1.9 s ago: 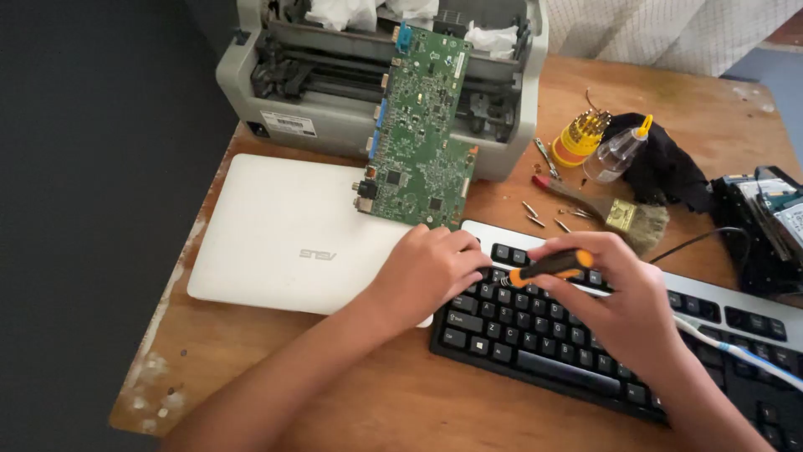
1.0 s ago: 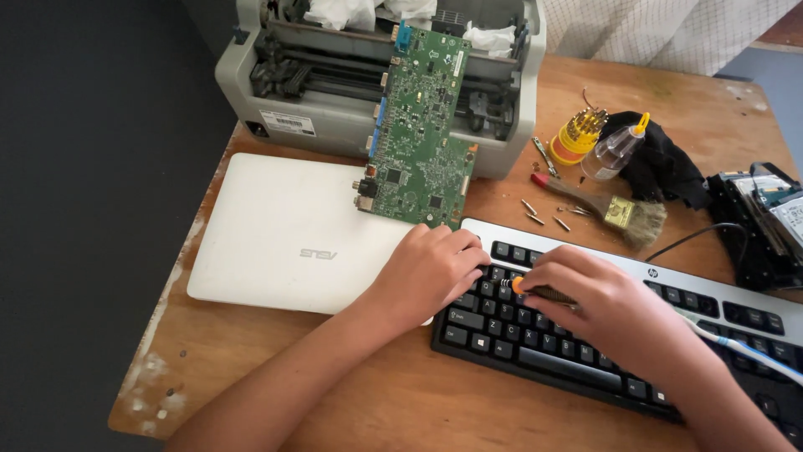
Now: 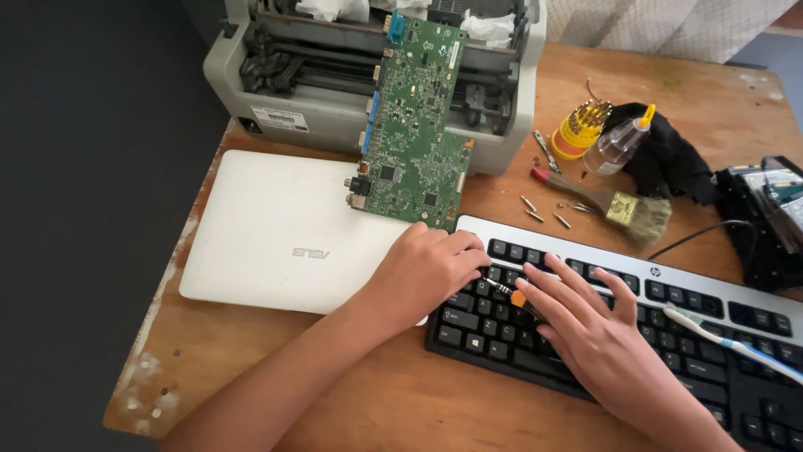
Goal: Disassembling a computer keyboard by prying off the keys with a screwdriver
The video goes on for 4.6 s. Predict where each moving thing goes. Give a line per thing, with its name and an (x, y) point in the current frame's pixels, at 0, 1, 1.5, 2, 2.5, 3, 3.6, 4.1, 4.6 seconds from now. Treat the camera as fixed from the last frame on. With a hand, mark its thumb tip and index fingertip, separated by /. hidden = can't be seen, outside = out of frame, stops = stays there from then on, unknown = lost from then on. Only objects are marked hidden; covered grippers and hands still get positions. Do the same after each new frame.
orange and black screwdriver: (532, 306) (535, 272) (548, 272) (551, 277) (621, 278) (622, 288) (570, 259) (564, 254) (562, 266)
black keycap: hidden hidden hidden (487, 271) (492, 240) (496, 211) stops
left hand: (478, 266)/(479, 266) (478, 261)/(480, 261) (478, 271)/(479, 260) (472, 259)/(486, 263) (475, 208)/(482, 231) (506, 274)/(503, 258) (497, 258)/(494, 264) (495, 278)/(489, 266) (473, 271)/(487, 268)
right hand: (549, 328)/(520, 288) (531, 290)/(522, 269) (528, 281)/(523, 271) (537, 287)/(523, 275) (607, 290)/(589, 268) (601, 298)/(595, 272) (552, 275)/(576, 239) (550, 277)/(554, 252) (548, 281)/(552, 272)

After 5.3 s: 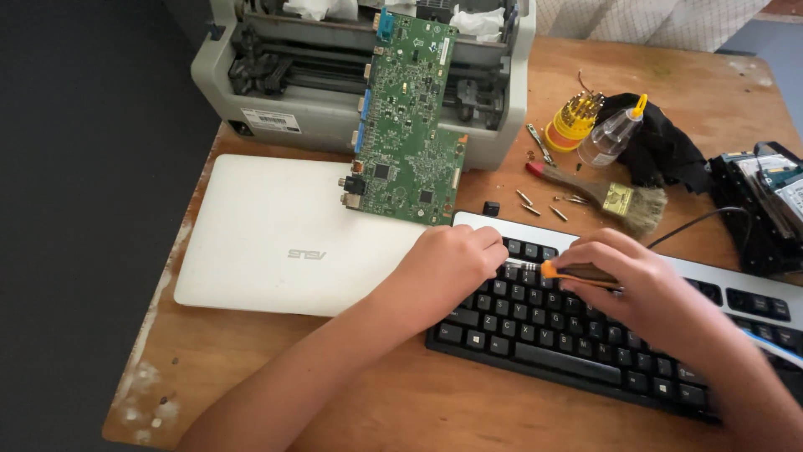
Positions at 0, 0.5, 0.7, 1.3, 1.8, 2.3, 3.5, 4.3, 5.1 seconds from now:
orange and black screwdriver: (576, 274) (542, 275) (564, 270) (567, 283) (563, 278) (573, 279) (581, 297) (592, 298) (572, 310)
black keycap: hidden hidden hidden hidden (498, 263) hidden (509, 190) stops
left hand: (469, 266)/(479, 268) (476, 267)/(483, 266) (475, 263)/(484, 267) (476, 265)/(483, 267) (493, 268)/(499, 257) (472, 197)/(492, 203) (521, 282)/(514, 278) (502, 286)/(519, 273) (509, 285)/(512, 273)
right hand: (567, 289)/(556, 269) (533, 284)/(533, 279) (554, 283)/(538, 272) (558, 295)/(546, 271) (560, 294)/(547, 265) (567, 293)/(556, 264) (565, 310)/(591, 270) (596, 321)/(586, 284) (580, 346)/(550, 304)

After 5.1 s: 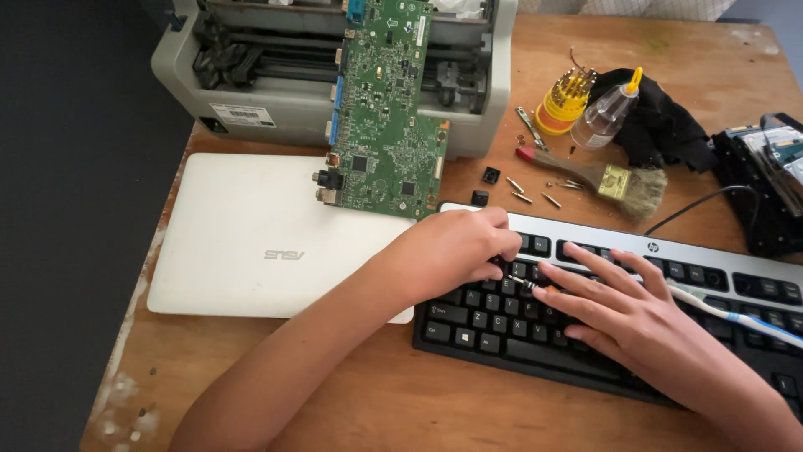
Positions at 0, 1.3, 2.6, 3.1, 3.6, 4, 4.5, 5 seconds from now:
orange and black screwdriver: (558, 299) (543, 277) (568, 271) (578, 265) (574, 279) (603, 289) (612, 284) (623, 279)
black keycap: (501, 264) hidden hidden hidden (506, 263) (497, 210) (485, 199) (473, 188)
left hand: (495, 275)/(496, 263) (496, 274)/(500, 256) (499, 272)/(501, 259) (500, 270)/(501, 256) (500, 269)/(501, 257) (481, 209)/(493, 207) (481, 175)/(504, 178) (502, 256)/(508, 265)
right hand: (569, 335)/(535, 293) (538, 287)/(535, 285) (552, 278)/(545, 271) (557, 281)/(539, 266) (558, 290)/(541, 270) (590, 300)/(571, 275) (601, 294)/(602, 262) (601, 291)/(659, 256)

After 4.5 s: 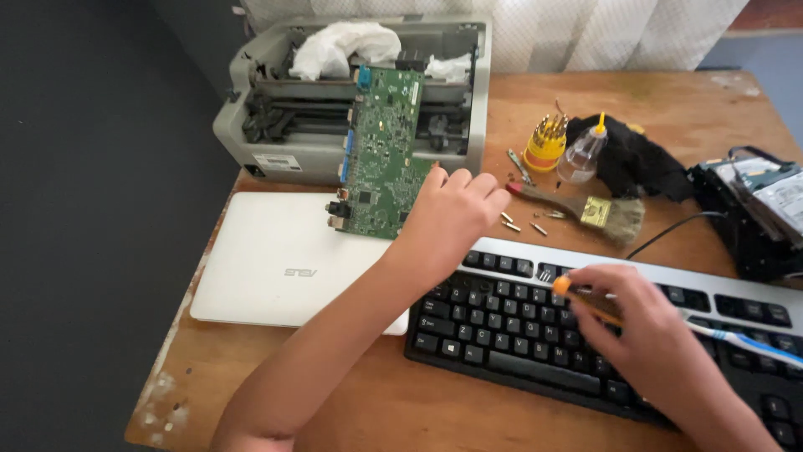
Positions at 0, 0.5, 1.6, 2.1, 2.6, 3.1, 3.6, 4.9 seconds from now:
orange and black screwdriver: (586, 299) (587, 290) (559, 261) (581, 268) (551, 284) (560, 312) (567, 320) (568, 336)
left hand: (468, 204)/(487, 206) (491, 277)/(495, 284) (494, 286)/(494, 283) (493, 282)/(494, 282) (505, 292)/(504, 282) (493, 288)/(505, 285) (487, 289)/(502, 284) (485, 290)/(507, 287)
right hand: (577, 309)/(575, 278) (571, 303)/(614, 267) (543, 281)/(560, 246) (566, 281)/(587, 251) (532, 300)/(547, 280) (547, 324)/(563, 308) (551, 325)/(550, 318) (556, 352)/(544, 319)

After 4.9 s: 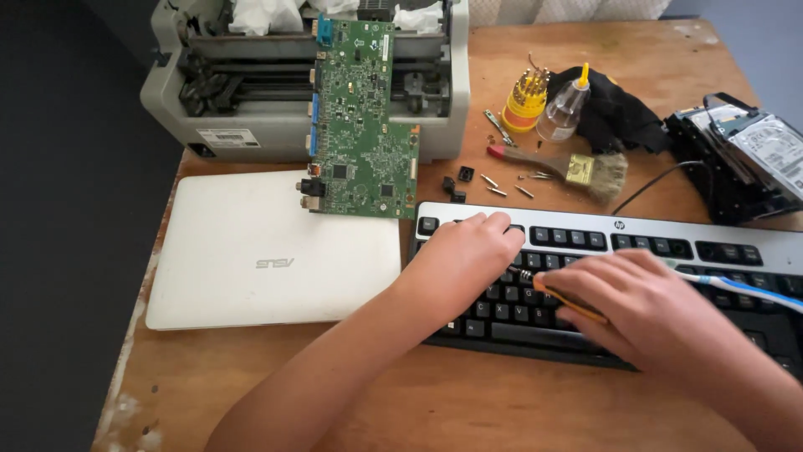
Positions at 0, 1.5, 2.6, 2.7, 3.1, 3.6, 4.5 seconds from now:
orange and black screwdriver: (567, 298) (569, 254) (625, 248) (622, 249) (633, 233) (587, 254) (576, 282)
left hand: (475, 260)/(497, 255) (480, 257)/(500, 248) (506, 248)/(511, 240) (509, 267)/(517, 250) (509, 263)/(509, 257) stops
right hand: (557, 315)/(542, 283) (545, 266)/(555, 257) (610, 260)/(612, 223) (608, 260)/(620, 221) (613, 253)/(640, 202) (563, 269)/(591, 224) (557, 297)/(567, 274)

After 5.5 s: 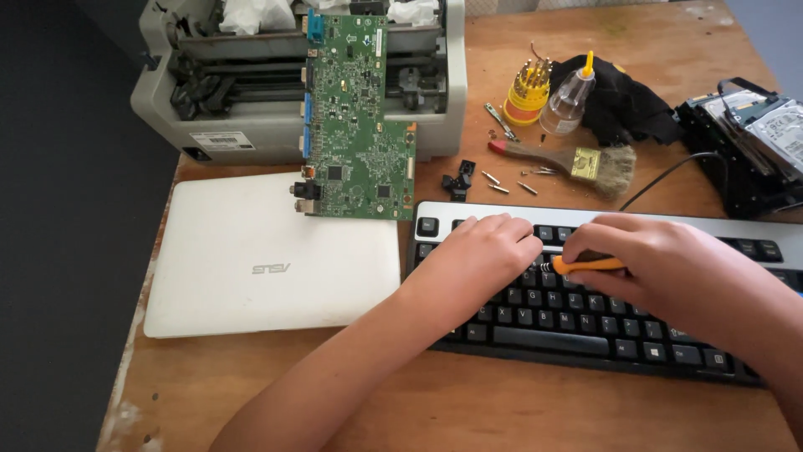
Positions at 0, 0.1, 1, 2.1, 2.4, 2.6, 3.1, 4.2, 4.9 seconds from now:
orange and black screwdriver: (587, 264) (590, 264) (598, 293) (601, 288) (592, 269) (583, 268) (601, 252) (561, 255) (594, 233)
left hand: (502, 265)/(515, 260) (498, 263)/(513, 261) (501, 266)/(511, 265) (484, 261)/(514, 260) (502, 259)/(516, 260) (505, 259)/(518, 258) (507, 257)/(519, 256) (503, 261)/(519, 254) (509, 263)/(528, 248)
right hand: (573, 282)/(572, 267) (574, 283)/(580, 265) (580, 302)/(592, 288) (610, 306)/(577, 280) (640, 305)/(576, 269) (620, 308)/(566, 270) (585, 269)/(572, 254) (579, 286)/(558, 268) (575, 251)/(566, 243)

